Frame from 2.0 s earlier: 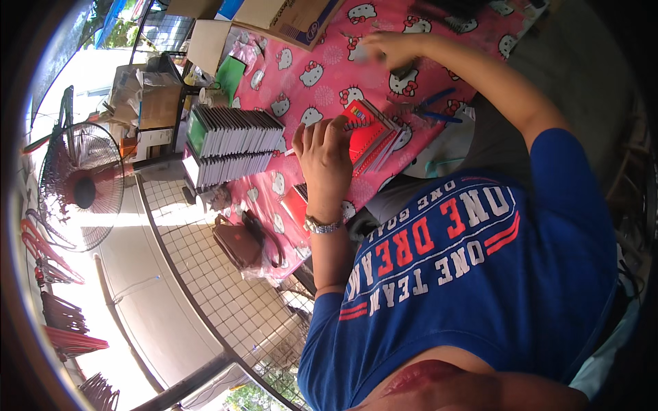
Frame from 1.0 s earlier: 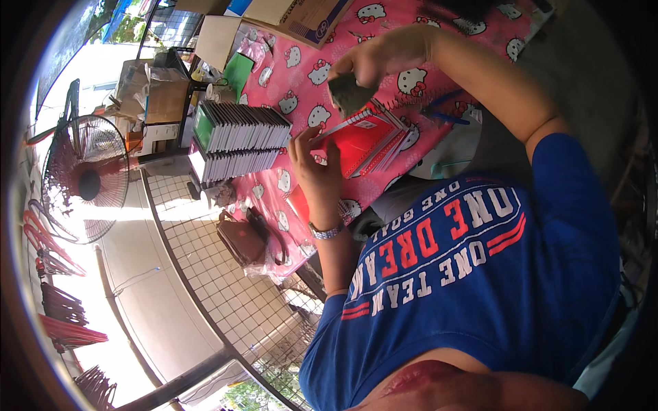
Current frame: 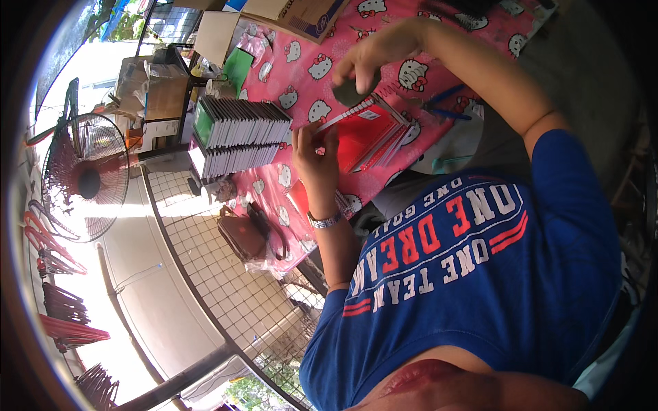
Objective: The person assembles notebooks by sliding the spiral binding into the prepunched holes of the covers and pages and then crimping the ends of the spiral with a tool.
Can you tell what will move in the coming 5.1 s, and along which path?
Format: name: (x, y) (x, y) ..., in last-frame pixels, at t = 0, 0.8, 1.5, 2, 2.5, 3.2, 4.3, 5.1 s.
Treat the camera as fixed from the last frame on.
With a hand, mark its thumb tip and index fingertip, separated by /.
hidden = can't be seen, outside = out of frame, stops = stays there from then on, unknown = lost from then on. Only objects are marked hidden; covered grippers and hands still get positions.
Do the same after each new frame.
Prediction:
dark green rubber pad: (354, 89) (336, 98) (384, 59) (400, 55) stops
blue-handled pliers: (436, 104) (436, 104) (436, 104) (429, 95) (338, 148) (438, 98) stops
red notebook: (351, 119) (352, 123) (350, 118) (343, 112) (338, 109) (304, 207) stops
red notebook: (364, 142) (364, 142) (364, 142) (364, 142) (364, 142) (364, 142) (355, 124) (367, 123)
black spiral coil: (355, 109) (348, 117) (342, 107) (328, 101) (325, 105) hidden hidden hidden
black spiral coil: hidden hidden hidden hidden hidden hidden (396, 90) (381, 111)
left hand: (333, 130)/(321, 125) (337, 132)/(324, 126) (335, 126)/(322, 122) (313, 132)/(314, 132) (319, 142)/(317, 135) (300, 226)/(294, 223) (368, 153)/(369, 140) (365, 128)/(355, 112)
right hand: (359, 90)/(342, 91) (344, 89)/(322, 103) (390, 69)/(386, 57) (431, 104)/(425, 81) (348, 158)/(333, 136) (431, 89)/(424, 75) (394, 96)/(373, 90) (380, 118)/(363, 105)

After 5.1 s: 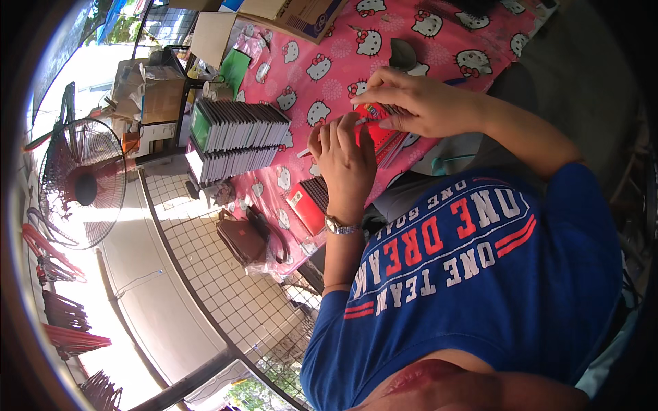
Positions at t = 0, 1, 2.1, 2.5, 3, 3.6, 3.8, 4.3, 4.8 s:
dark green rubber pad: (403, 54) (364, 94) (382, 51) (412, 50) stops
blue-handled pliers: (450, 82) (450, 82) (450, 82) (429, 101) (357, 152) (416, 85) (425, 102) (433, 102) (433, 102)
red notebook: (368, 125) (363, 130) (355, 124) (347, 111) (348, 106) (278, 195) (304, 216) (306, 214) (303, 208)
black spiral coil: (382, 113) (393, 122) (347, 114) (332, 102) (335, 102) (280, 191) hidden hidden hidden
left hand: (365, 130)/(355, 114) (366, 130)/(346, 119) (334, 130)/(318, 125) (318, 135)/(319, 131) (327, 143)/(319, 128) (257, 204)/(257, 194) (283, 195)/(285, 195) (308, 209)/(291, 197) (347, 158)/(329, 139)
right hand: (381, 120)/(364, 107) (385, 107)/(360, 103) (391, 65)/(379, 53) (439, 107)/(428, 78) (371, 160)/(346, 131) (426, 101)/(409, 75) (435, 106)/(421, 86) (438, 15)/(444, 12) (414, 7)/outside

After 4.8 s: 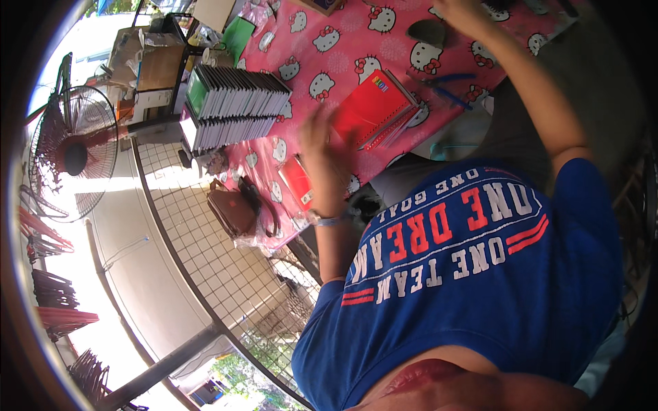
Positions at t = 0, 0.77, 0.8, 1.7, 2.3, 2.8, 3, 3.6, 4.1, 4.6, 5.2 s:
dark green rubber pad: (428, 33) (428, 33) (428, 33) (436, 39) (370, 50) (376, 68) (379, 52) (361, 69) (342, 72) (426, 33) (428, 32)
blue-handled pliers: (440, 86) (440, 86) (440, 86) (440, 86) (440, 86) (440, 86) (440, 86) (440, 86) (440, 86) (440, 86) (365, 116)
red notebook: (370, 108) (378, 92) (378, 92) (391, 91) (371, 100) (374, 104) (373, 99) (364, 94) (363, 96) (359, 89) (353, 73)
black spiral coil: hidden (384, 79) (384, 79) (407, 82) (389, 97) (389, 95) (386, 91) (368, 89) (363, 91) (344, 76) (335, 69)
left hand: (349, 134)/(332, 113) (360, 97)/(354, 87) (360, 97)/(355, 88) (371, 100)/(365, 86) (358, 111)/(350, 98) (362, 104)/(347, 96) (365, 102)/(349, 91) (335, 109)/(326, 98) (334, 107)/(324, 96) (326, 103)/(322, 98) (330, 107)/(328, 104)
right hand: outside (393, 77)/(376, 72) (395, 79)/(378, 76) (413, 41)/(399, 33) (377, 56)/(377, 57) (379, 80)/(364, 81) (379, 77)/(364, 83) (375, 82)/(353, 81) (356, 84)/(335, 85) (432, 62)/(423, 30) (375, 132)/(355, 95)

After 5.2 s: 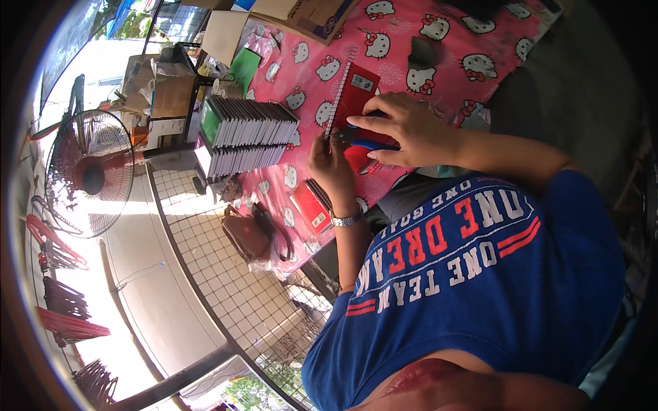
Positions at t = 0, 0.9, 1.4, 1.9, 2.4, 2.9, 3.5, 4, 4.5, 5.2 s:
dark green rubber pad: (423, 52) (423, 52) (423, 52) (423, 52) (423, 52) (423, 52) (423, 52) (371, 120) (366, 104) (340, 116)
blue-handled pliers: (365, 140) (426, 101) (435, 101) stops
red notebook: (352, 101) (304, 208) stops
red notebook: (369, 139) (369, 139) (369, 139) (371, 124) (370, 128) (363, 130) (369, 132) (367, 141) (362, 134) (361, 133)
black spiral coil: hidden hidden hidden hidden (381, 118) (384, 131) (404, 130) (391, 133) (372, 124) (361, 130)
left hand: (334, 133)/(333, 130) (306, 230)/(302, 229) (312, 231)/(307, 230) (388, 153)/(384, 134) (355, 142)/(350, 130) (365, 143)/(355, 135) (373, 144)/(365, 133) (374, 144)/(354, 133) (344, 142)/(332, 136) (344, 143)/(331, 135)
right hand: (376, 154)/(355, 121) (433, 96)/(432, 82) (457, 20)/(457, 12) (410, 21)/(409, 16) (384, 117)/(364, 114) (385, 127)/(370, 130) (372, 111)/(364, 99) (382, 115)/(365, 113) (377, 120)/(348, 119) (357, 119)/(334, 124)

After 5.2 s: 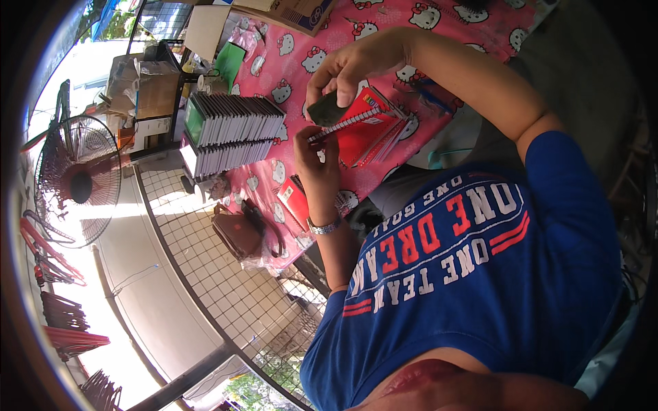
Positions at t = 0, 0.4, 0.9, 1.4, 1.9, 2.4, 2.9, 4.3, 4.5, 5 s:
dark green rubber pad: (327, 109) (409, 41) (407, 40) (407, 40) (407, 40) (407, 40) (407, 40) (407, 40) (405, 41) (371, 81)
blue-handled pliers: (427, 92) (427, 92) (376, 139) (355, 151) (428, 94) (434, 94) stops
red notebook: (350, 125) (353, 117) (345, 106) (342, 108) (299, 209) stops
red notebook: (365, 141) (365, 141) (365, 141) (365, 141) (365, 141) (365, 141) (365, 141) (364, 112) stops
black spiral coil: (350, 121) (341, 106) (334, 99) (329, 103) hidden hidden hidden hidden hidden hidden
black spiral coil: hidden hidden hidden hidden hidden hidden hidden (370, 103) (389, 100) (389, 106)
left hand: (332, 136)/(318, 128) (323, 133)/(315, 127) (322, 135)/(317, 128) (325, 141)/(319, 133) (271, 186)/(272, 183) (294, 203)/(282, 195) (361, 145)/(346, 128) (363, 114)/(355, 100) (361, 110)/(356, 99) (371, 118)/(354, 102)
right hand: (345, 111)/(321, 116) (414, 69)/(403, 40) (393, 156)/(371, 113) (374, 168)/(350, 140) (439, 100)/(423, 76) (438, 12)/(443, 6) (398, 10)/(394, 2) (373, 101)/(352, 84) (382, 52)/(378, 38) (387, 94)/(363, 88)

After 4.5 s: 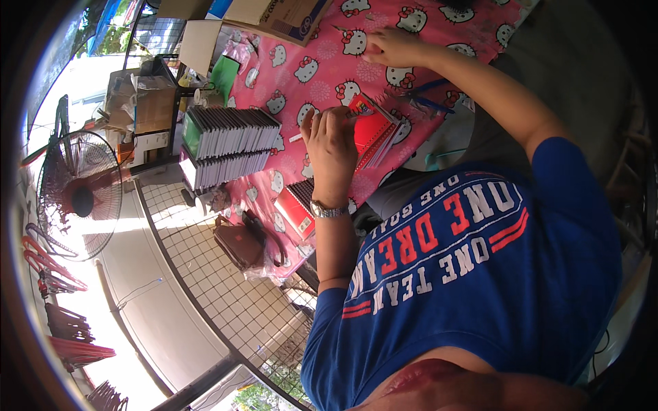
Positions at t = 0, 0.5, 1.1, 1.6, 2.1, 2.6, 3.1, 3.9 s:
dark green rubber pad: (389, 49) (356, 92) (344, 97) (328, 102) (393, 50) stops
blue-handled pliers: (424, 96) (424, 96) (424, 96) (424, 96) (424, 96) (348, 125) (341, 142) (409, 88)
red notebook: (355, 117) (353, 122) (346, 119) (346, 118) (342, 109) (322, 96) (306, 104) (267, 204)
black spiral coil: (375, 109) (377, 115) (362, 110) (351, 111) (336, 96) (319, 91) (306, 98) hidden
left hand: (350, 121)/(344, 111) (360, 128)/(342, 114) (331, 128)/(319, 120) (331, 125)/(319, 116) (322, 127)/(317, 121) (316, 128)/(306, 119) (307, 138)/(297, 131) (270, 231)/(265, 230)
right hand: (367, 62)/(362, 49) (373, 103)/(351, 100) (356, 103)/(338, 103) (345, 111)/(331, 113) (415, 88)/(404, 56) (367, 142)/(341, 106) (360, 156)/(333, 129) (410, 92)/(402, 77)

